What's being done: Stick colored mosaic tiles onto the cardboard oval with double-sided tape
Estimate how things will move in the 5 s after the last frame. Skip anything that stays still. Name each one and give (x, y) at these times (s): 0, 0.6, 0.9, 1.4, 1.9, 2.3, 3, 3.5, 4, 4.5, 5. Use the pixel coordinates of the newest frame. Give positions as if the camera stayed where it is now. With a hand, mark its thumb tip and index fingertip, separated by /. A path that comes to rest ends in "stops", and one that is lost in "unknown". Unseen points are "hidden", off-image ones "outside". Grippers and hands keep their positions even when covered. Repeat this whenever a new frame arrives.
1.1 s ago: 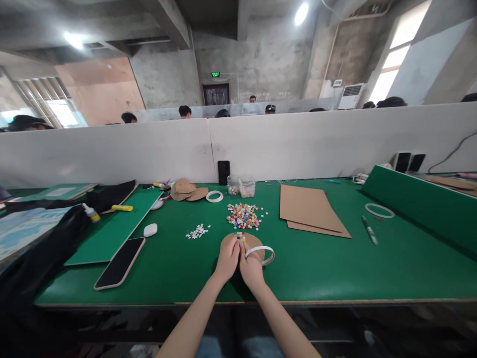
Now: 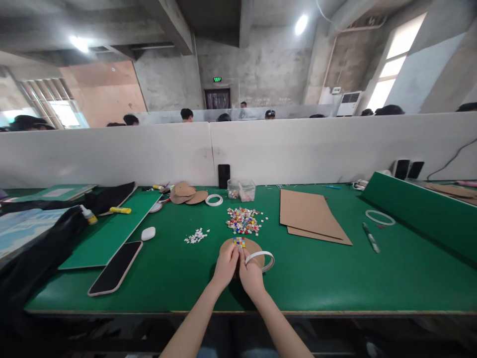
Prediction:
white double-sided tape roll: (260, 262) (260, 261) (260, 261) (262, 261) (261, 261) (262, 261) (260, 260) (261, 261) (261, 261) (287, 269) (278, 262)
left hand: (237, 247)/(238, 257) (239, 248)/(238, 257) (238, 248)/(237, 258) (240, 250)/(241, 257) (238, 248)/(239, 257) (239, 249)/(240, 257) (238, 248)/(242, 256) (239, 249)/(242, 257) (239, 248)/(244, 255) (195, 276)/(198, 264) (195, 275)/(200, 263)
right hand: (241, 251)/(236, 249) (242, 250)/(236, 250) (241, 251)/(236, 250) (242, 249)/(236, 248) (241, 251)/(235, 249) (241, 250)/(236, 249) (240, 251)/(234, 249) (242, 250)/(235, 250) (240, 250)/(234, 250) (263, 259)/(258, 262) (259, 256)/(254, 259)

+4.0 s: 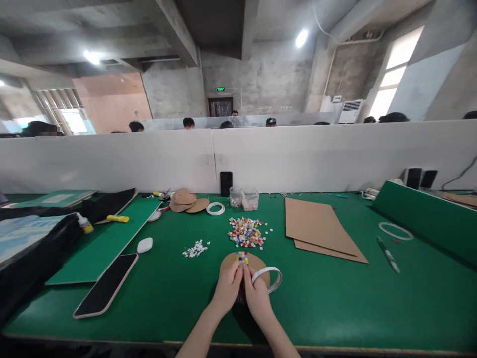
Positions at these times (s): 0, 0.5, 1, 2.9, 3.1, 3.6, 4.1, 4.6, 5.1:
white double-sided tape roll: (267, 280) (296, 291) (286, 282) (293, 286) (294, 286) (294, 287) (274, 272) (275, 278) (274, 280)
left hand: (243, 265)/(247, 272) (193, 296)/(197, 281) (193, 295)/(199, 280) unknown
right hand: (244, 266)/(237, 266) (269, 278)/(263, 280) (264, 274)/(259, 276) (269, 273)/(265, 283) (269, 273)/(265, 282) (270, 273)/(265, 283) (252, 266)/(245, 275) (250, 271)/(242, 275) (252, 272)/(242, 272)

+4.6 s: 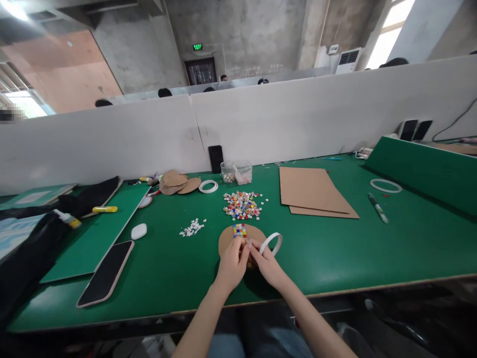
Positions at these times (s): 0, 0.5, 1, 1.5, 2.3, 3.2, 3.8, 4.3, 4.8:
right hand: (247, 243)/(239, 247) (249, 244)/(238, 244) (246, 247)/(242, 258) (250, 245)/(243, 251) (249, 247)/(243, 255) (249, 247)/(243, 253) (248, 249)/(247, 257) (249, 241)/(246, 252) (250, 241)/(243, 249)

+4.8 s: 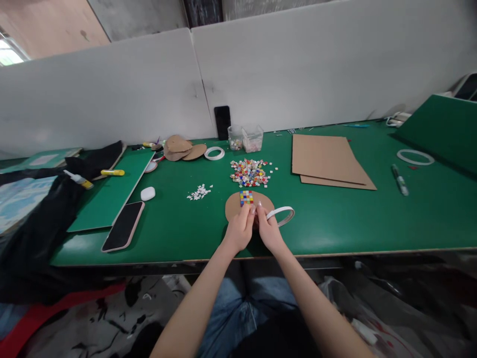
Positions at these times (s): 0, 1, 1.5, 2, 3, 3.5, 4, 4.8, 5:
white double-sided tape roll: (280, 217) (279, 220) (282, 220) (283, 221) (259, 187) (267, 195) (273, 197) (273, 196) (269, 197)
left hand: (253, 212)/(256, 215) (254, 210)/(258, 216) (255, 213)/(258, 216) (242, 204)/(242, 217) (234, 192)/(238, 201) (239, 193)/(240, 205) (234, 193)/(235, 207) unknown
right hand: (258, 205)/(249, 213) (257, 207)/(249, 212) (258, 207)/(250, 211) (259, 208)/(253, 218) (237, 193)/(241, 202) (248, 187)/(244, 202) (255, 188)/(248, 192) (251, 190)/(255, 205) (247, 193)/(253, 208)

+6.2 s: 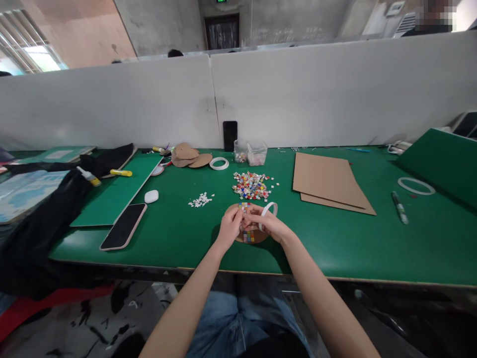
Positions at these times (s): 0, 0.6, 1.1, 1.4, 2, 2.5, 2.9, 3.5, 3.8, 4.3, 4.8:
white double-sided tape roll: (268, 216) (272, 214) (274, 215) (277, 219) (275, 220) (274, 222) stops
left hand: (244, 210)/(245, 218) (236, 203)/(234, 218) (236, 204)/(235, 219) (239, 205)/(239, 221) (248, 213)/(246, 222) (248, 214)/(249, 221) (248, 213)/(245, 222) (246, 211)/(249, 219) (244, 211)/(247, 221) (242, 212)/(246, 221) (247, 212)/(246, 220)
right hand: (247, 218)/(247, 217) (259, 224)/(255, 210) (254, 216)/(251, 212) (249, 209)/(245, 218) (247, 212)/(252, 225) (245, 210)/(244, 219) (247, 208)/(249, 219) (246, 209)/(240, 209) stops

